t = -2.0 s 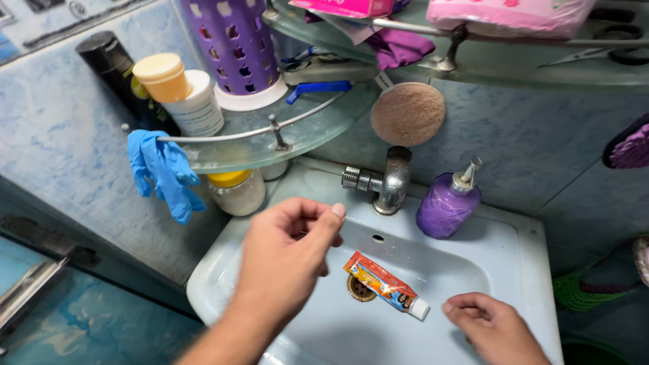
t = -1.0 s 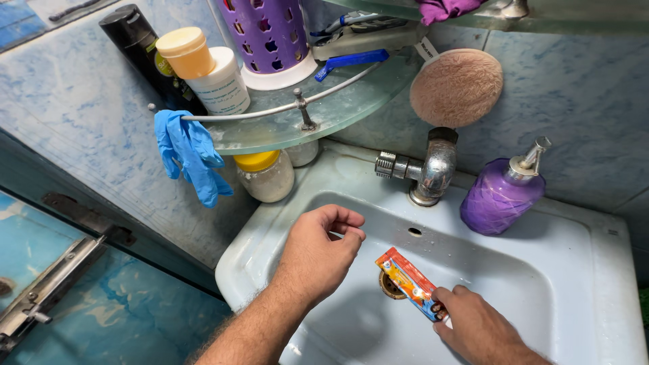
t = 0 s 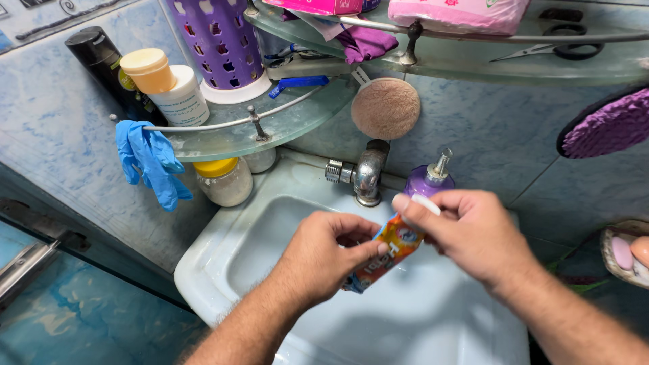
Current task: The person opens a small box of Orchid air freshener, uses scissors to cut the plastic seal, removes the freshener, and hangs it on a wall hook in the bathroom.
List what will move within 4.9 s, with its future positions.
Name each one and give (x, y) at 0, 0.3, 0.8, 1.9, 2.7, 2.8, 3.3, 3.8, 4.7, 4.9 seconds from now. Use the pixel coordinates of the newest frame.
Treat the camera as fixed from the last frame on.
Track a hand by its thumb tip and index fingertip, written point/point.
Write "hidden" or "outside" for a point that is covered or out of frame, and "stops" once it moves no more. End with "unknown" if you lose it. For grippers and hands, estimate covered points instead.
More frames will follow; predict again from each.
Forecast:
orange Herbl toothpaste tube: (390, 246) (376, 248) (368, 220) (348, 119) outside outside outside (497, 30) (520, 69) (505, 71)
pink wrapped toilet paper roll: (456, 14) (456, 14) (456, 14) outside outside outside outside outside outside outside
left hand: (380, 252)/(375, 238) (368, 226)/(373, 214) (366, 199)/(363, 185) (342, 107)/(355, 103) outside outside outside (479, 21)/(456, 33) (469, 64)/(454, 87) (454, 70)/(430, 56)
right hand: (401, 202)/(410, 231) (469, 177)/(443, 180) outside/(644, 17) outside outside outside outside outside outside outside/(648, 183)

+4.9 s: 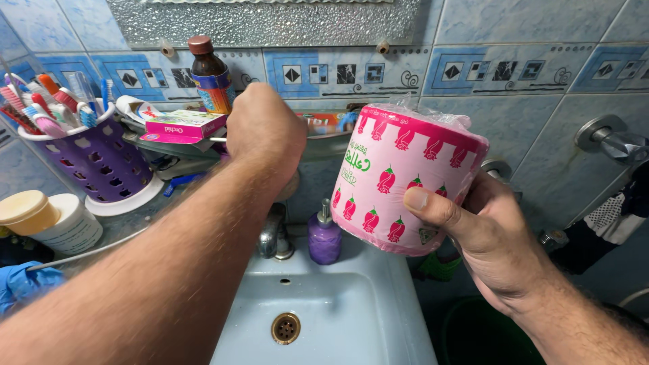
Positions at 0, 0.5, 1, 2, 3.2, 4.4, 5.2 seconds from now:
orange Herbl toothpaste tube: (317, 124) (321, 122) (320, 116) (354, 106) (364, 115) hidden (265, 85)
pink wrapped toilet paper roll: (408, 176) (408, 177) (406, 179) (415, 181) (431, 201) (411, 193) (380, 35)
small black-handled scissors: (361, 98) (361, 98) (361, 98) (361, 98) (361, 98) (378, 109) (263, 66)
left hand: (297, 121)/(277, 114) (314, 136)/(321, 95) (307, 136)/(302, 114) (339, 118)/(336, 114) (345, 133)/(345, 114) (346, 121)/(346, 120) (230, 14)/(240, 42)
right hand: (419, 199)/(407, 176) (421, 197)/(416, 165) (417, 197)/(415, 165) (427, 204)/(423, 173) (442, 226)/(440, 188) (418, 221)/(423, 173) (366, 58)/(398, 25)

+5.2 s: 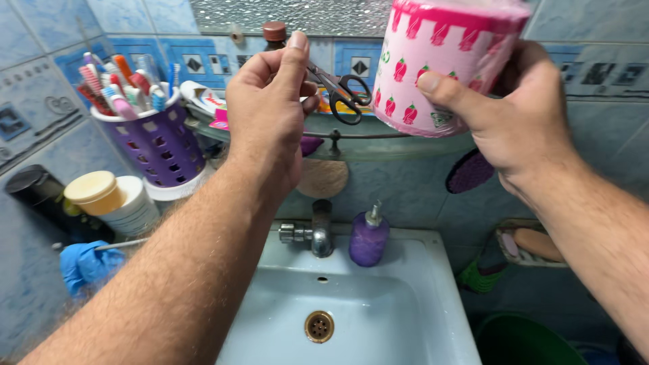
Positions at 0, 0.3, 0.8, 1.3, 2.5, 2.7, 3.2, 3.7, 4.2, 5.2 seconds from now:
pink wrapped toilet paper roll: (446, 63) (428, 88) (398, 79) (391, 76) (401, 102) stops
small black-handled scissors: (336, 89) (328, 122) (304, 197) (269, 178) (265, 280) (261, 322) outside outside outside outside
pink Orchid air freshener box: (221, 118) (221, 118) (221, 118) (247, 116) (274, 238) (282, 277) (292, 347) (302, 359) (271, 349) (356, 334)
left hand: (301, 37)/(305, 63) (278, 84)/(294, 101) (274, 132)/(279, 137) (252, 99)/(257, 125) (272, 181)/(284, 199) (273, 216)/(292, 233) (263, 257)/(329, 298) (299, 269)/(332, 299) (265, 261)/(320, 296) (292, 249)/(353, 271)
right hand: (434, 86)/(466, 54) (405, 115)/(443, 59) (369, 101)/(408, 61) (380, 107)/(450, 53) (315, 222)/(320, 196) (318, 262)/(326, 238) (329, 310)/(334, 263) (312, 338)/(321, 300) (314, 305)/(326, 274) (365, 285)/(368, 265)

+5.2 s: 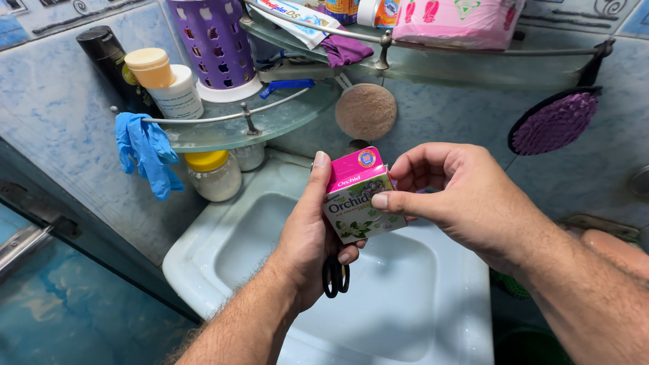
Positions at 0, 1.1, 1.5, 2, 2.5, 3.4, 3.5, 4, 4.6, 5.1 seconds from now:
small black-handled scissors: (335, 270) (333, 277) (333, 273) (334, 251) (324, 258) (319, 247) (321, 252) (321, 262) (303, 289) (323, 294)
pink Orchid air freshener box: (362, 198) (350, 207) (350, 205) (322, 201) (329, 199) (328, 184) (335, 185) (349, 187) (339, 222) (364, 238)
white sealed air freshener packet: hidden hidden hidden hidden hidden (377, 182) (385, 184) (409, 189) (400, 199) (385, 201)
left hand: (317, 153)/(373, 192) (304, 171)/(357, 200) (307, 169)/(355, 207) (285, 162)/(324, 187) (291, 157)/(333, 188) (283, 152)/(325, 178) (294, 148)/(334, 186) (338, 169)/(343, 193) (321, 211)/(336, 209) (373, 197)/(378, 222)
right hand: (382, 201)/(389, 188) (357, 207)/(374, 185) (362, 204)/(385, 194) (348, 218)/(340, 205) (350, 212)/(350, 200) (390, 179)/(397, 172) (395, 179)/(400, 152) (416, 174)/(418, 152) (429, 183)/(421, 168) (416, 186)/(408, 188)

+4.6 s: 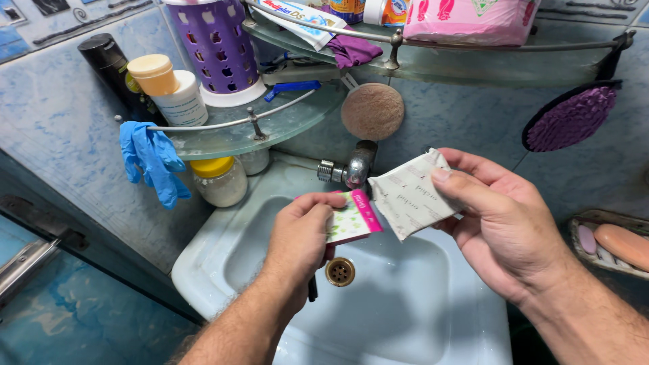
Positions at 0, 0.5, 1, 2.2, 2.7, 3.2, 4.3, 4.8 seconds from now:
small black-handled scissors: (312, 287) (333, 294) (333, 288) (354, 288) (414, 236) (408, 239) (354, 193) (390, 198)
pink Orchid air freshener box: (350, 217) (375, 236) (357, 237) (340, 204) (329, 205) (300, 180) (342, 253) (335, 216)
white sealed air freshener packet: (414, 194) (397, 196) (389, 201) (337, 171) (314, 180) (331, 212) (314, 232) (308, 210)
left hand: (330, 206)/(347, 204) (384, 193)/(390, 218) (352, 176)/(376, 208) (311, 156)/(333, 158) (317, 183)/(320, 169) (329, 199)/(340, 203) (322, 200)/(332, 215) (318, 173)/(328, 189)
right hand: (446, 176)/(437, 159) (432, 180)/(423, 181) (435, 189)/(432, 171) (361, 295)/(364, 285) (423, 249)/(413, 256) (410, 251)/(394, 257) (361, 217)/(345, 217) (387, 223)/(385, 226)

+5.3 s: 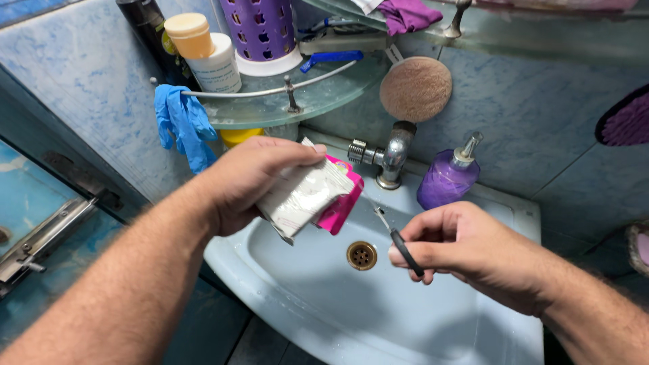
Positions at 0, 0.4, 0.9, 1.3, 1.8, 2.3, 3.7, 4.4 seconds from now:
small black-handled scissors: (396, 238) (370, 251) (354, 252) (356, 250) (358, 252) (361, 252) (364, 243) (376, 223)
pink Orchid air freshener box: (340, 203) (331, 216) (327, 220) (330, 219) (329, 220) (333, 223) (344, 223) (349, 194)
white sealed air freshener packet: (305, 194) (298, 200) (293, 204) (294, 199) (294, 200) (299, 202) (310, 202) (314, 181)
left hand: (320, 155)/(328, 169) (323, 160)/(323, 183) (323, 167)/(324, 188) (318, 136)/(320, 181) (314, 137)/(315, 182) (322, 137)/(321, 187) (332, 136)/(333, 184) (319, 113)/(332, 157)
right hand: (393, 256)/(393, 258) (369, 274)/(374, 280) (359, 277)/(363, 291) (363, 269)/(362, 287) (366, 273)/(365, 289) (370, 270)/(366, 288) (368, 261)/(371, 285) (382, 242)/(370, 257)

